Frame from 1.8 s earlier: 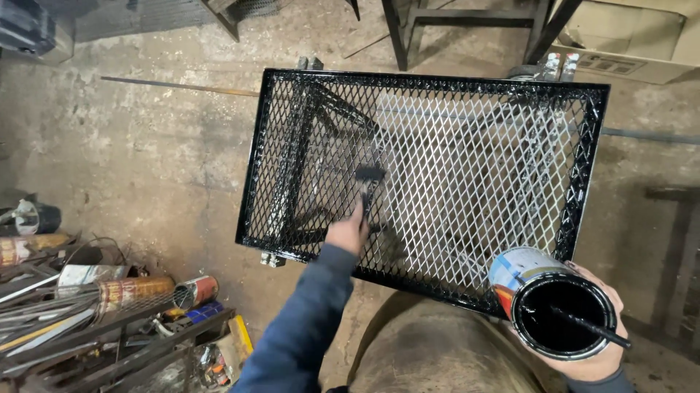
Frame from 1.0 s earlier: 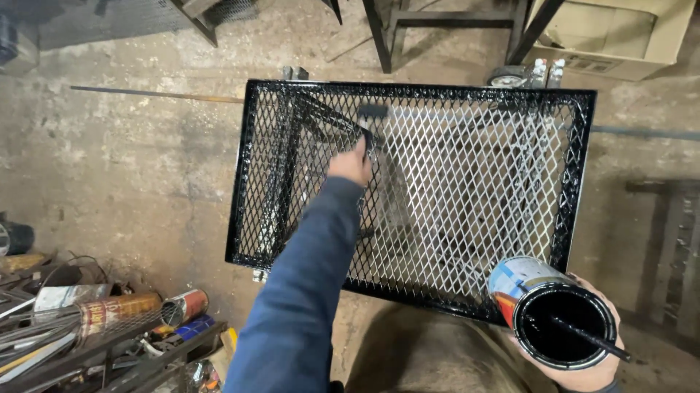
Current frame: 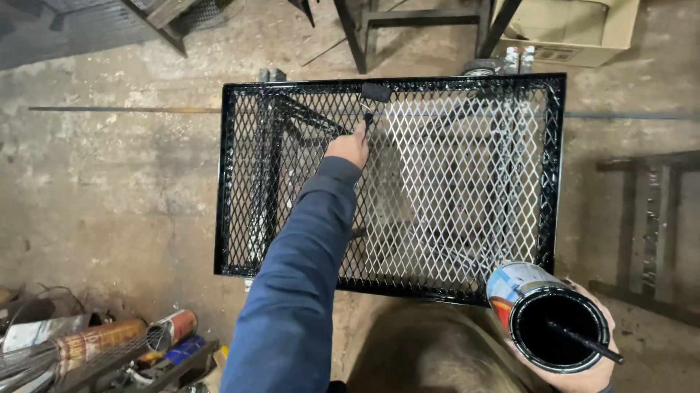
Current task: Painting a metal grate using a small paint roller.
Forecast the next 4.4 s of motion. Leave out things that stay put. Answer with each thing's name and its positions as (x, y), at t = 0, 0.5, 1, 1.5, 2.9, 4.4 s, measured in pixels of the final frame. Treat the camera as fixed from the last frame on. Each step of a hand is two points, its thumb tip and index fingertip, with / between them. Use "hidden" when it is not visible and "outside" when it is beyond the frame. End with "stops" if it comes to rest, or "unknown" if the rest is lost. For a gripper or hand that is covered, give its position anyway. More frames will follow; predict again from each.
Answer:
small black paint roller: (370, 112) (363, 129) (361, 225) (367, 168) (354, 269) (325, 246)
open can of black paint: (548, 318) (546, 306) (546, 303) (559, 317) (542, 343) (482, 245)
thin black-handled paintbrush: (586, 343) (580, 332) (580, 323) (594, 334) (580, 350) (515, 244)
left hand: (365, 143)/(362, 123) (359, 163)/(356, 134) (363, 261)/(356, 235) (370, 204)/(361, 178) (366, 301)/(350, 276) (328, 278)/(317, 254)
right hand: (502, 335)/(565, 279) (502, 330)/(577, 281) (505, 328)/(561, 267) (518, 339)/(580, 279) (508, 362)/(560, 299) (468, 255)/(503, 237)

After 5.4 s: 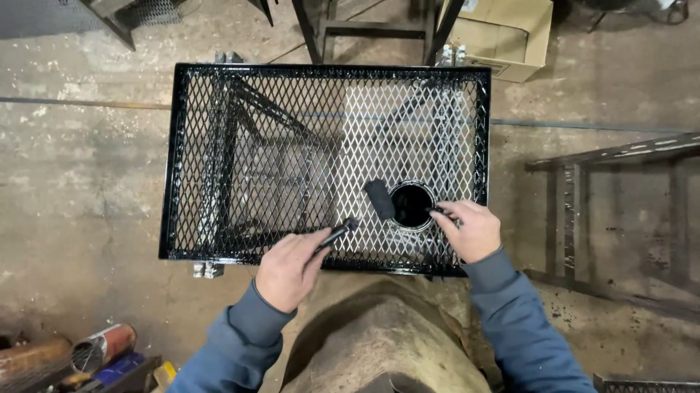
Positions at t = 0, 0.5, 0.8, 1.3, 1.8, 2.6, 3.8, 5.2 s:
small black paint roller: (353, 222) (397, 213) stops
left hand: (325, 249)/(325, 228) (380, 238)/(382, 219) (381, 232)/(388, 213) (381, 226)/(391, 210) (382, 224)/(389, 211) stops
right hand: (433, 214)/(440, 203) (448, 215)/(453, 204) (445, 220)/(450, 208) (444, 220)/(448, 209) (438, 221)/(443, 209) stops

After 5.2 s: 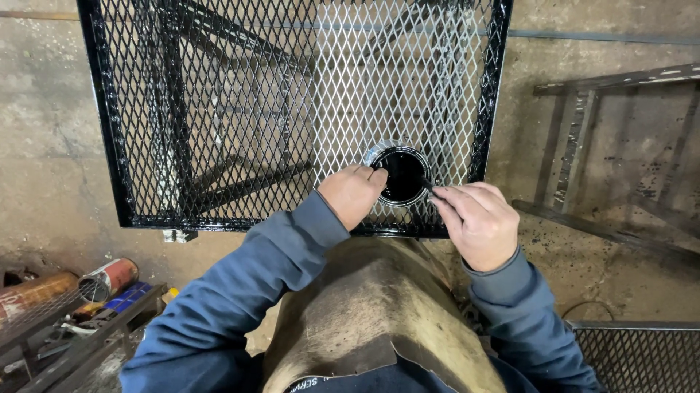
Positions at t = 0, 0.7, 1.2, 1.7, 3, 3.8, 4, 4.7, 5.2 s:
small black paint roller: (392, 177) (391, 175) (390, 174) (369, 197) (313, 149) (302, 107) (297, 59) (293, 23) (298, 60)
open can of black paint: (397, 174) (397, 174) (397, 174) (397, 174) (497, 273) (519, 274) (520, 266) (506, 246) (509, 239)
thin black-handled paintbrush: (429, 188) (418, 190) (431, 187) (437, 179) (525, 277) (547, 281) (549, 274) (536, 254) (540, 252)
left hand: (370, 189)/(377, 177) (370, 189)/(376, 177) (370, 190)/(375, 179) (339, 226)/(339, 204) (319, 182)/(310, 162) (310, 144)/(298, 125) (306, 99)/(295, 85) (296, 68)/(287, 47) (286, 96)/(286, 76)
right hand: (434, 199)/(441, 189) (423, 201)/(428, 190) (439, 206)/(447, 195) (451, 185)/(448, 172) (469, 294)/(526, 242) (484, 292)/(537, 248) (486, 286)/(545, 240) (478, 273)/(533, 220) (477, 266)/(534, 213)

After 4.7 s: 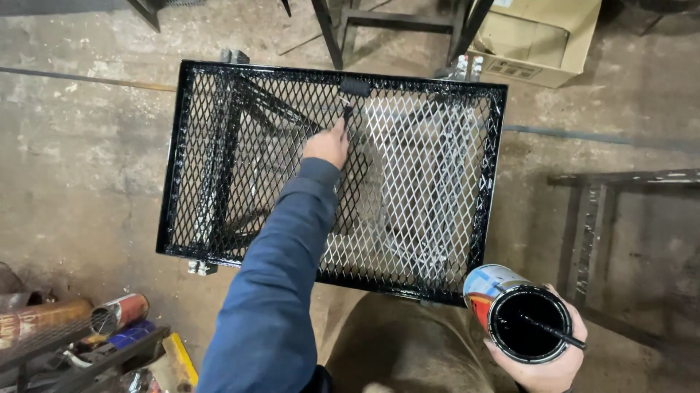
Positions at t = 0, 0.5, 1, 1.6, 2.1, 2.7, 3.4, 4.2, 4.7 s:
small black paint roller: (349, 105) (348, 132) (355, 171) (363, 190) (366, 163) (342, 225) (326, 226) (313, 259) (367, 222)
open can of black paint: (518, 314) (521, 310) (520, 305) (522, 307) (530, 329) (522, 345) (523, 355) (531, 354) (537, 362)
thin black-handled paintbrush: (552, 331) (557, 330) (554, 324) (557, 326) (566, 347) (557, 358) (561, 371) (563, 369) (570, 382)
left hand: (345, 137)/(341, 121) (333, 158)/(335, 142) (342, 204)/(342, 185) (359, 229)/(355, 205) (365, 194)/(358, 179) (344, 254)/(337, 239) (319, 258)/(316, 236) (294, 291)/(296, 272) (365, 258)/(359, 230)
right hand: (491, 344)/(550, 295) (491, 336)/(551, 289) (489, 334)/(553, 288) (490, 334)/(554, 291) (497, 355)/(563, 308) (493, 373)/(554, 323) (494, 380)/(557, 330) (498, 377)/(567, 332) (499, 381)/(575, 343)

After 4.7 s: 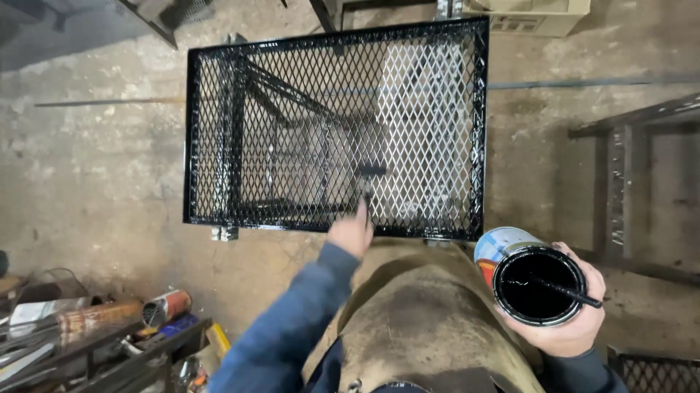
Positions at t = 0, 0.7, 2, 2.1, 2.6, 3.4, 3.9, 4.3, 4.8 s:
small black paint roller: (366, 189) (345, 223) (373, 189) (379, 161) (376, 171) (386, 123) (369, 121) (375, 77) (372, 114)
open can of black paint: (530, 277) (549, 284) (562, 284) (559, 285) (559, 277) (558, 248) (557, 241) (552, 235) (551, 232)
thin black-handled paintbrush: (568, 293) (589, 301) (603, 300) (600, 301) (599, 291) (599, 264) (596, 258) (589, 249) (589, 247)
left hand: (369, 223)/(359, 198) (335, 257)/(335, 236) (374, 216)/(367, 197) (379, 187)/(372, 172) (383, 199)/(372, 179) (393, 152)/(381, 133) (366, 153)/(361, 130) (367, 104)/(364, 94) (374, 144)/(366, 127)
right hand: (499, 305)/(567, 253) (516, 313)/(589, 261) (524, 310)/(597, 264) (523, 310)/(591, 265) (524, 306)/(596, 255) (522, 277)/(594, 222) (522, 270)/(594, 221) (517, 264)/(589, 213) (517, 262)/(586, 212)

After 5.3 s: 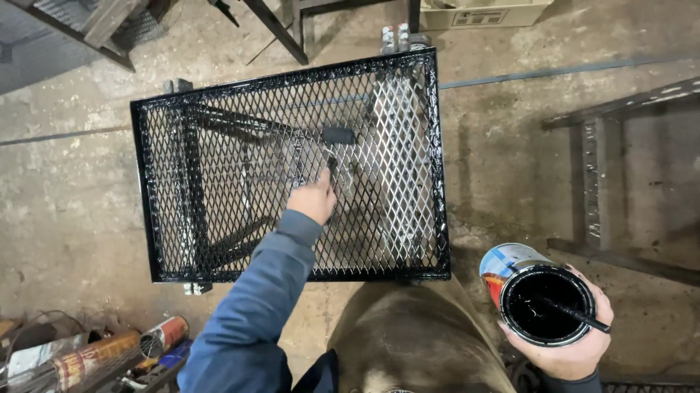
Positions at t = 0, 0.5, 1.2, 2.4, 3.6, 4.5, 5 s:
small black paint roller: (332, 155) (341, 198) (337, 250) (358, 221) (367, 242) (384, 191) (392, 208)
open can of black paint: (537, 295) (530, 296) (527, 312) (544, 333) (554, 337) (556, 340) (560, 341)
thin black-handled paintbrush: (576, 316) (569, 313) (567, 331) (581, 354) (594, 356) (592, 358) (597, 360)
left hand: (330, 183)/(324, 164) (345, 233)/(335, 210) (339, 293)/(332, 268) (360, 259)/(351, 230) (364, 280)/(358, 251) (395, 220)/(381, 198) (404, 238)/(388, 214)
right hand: (504, 323)/(575, 274) (499, 328)/(561, 273) (496, 339)/(562, 289) (509, 361)/(582, 313) (523, 357)/(573, 323) (527, 373)/(580, 327) (527, 367)/(571, 334)

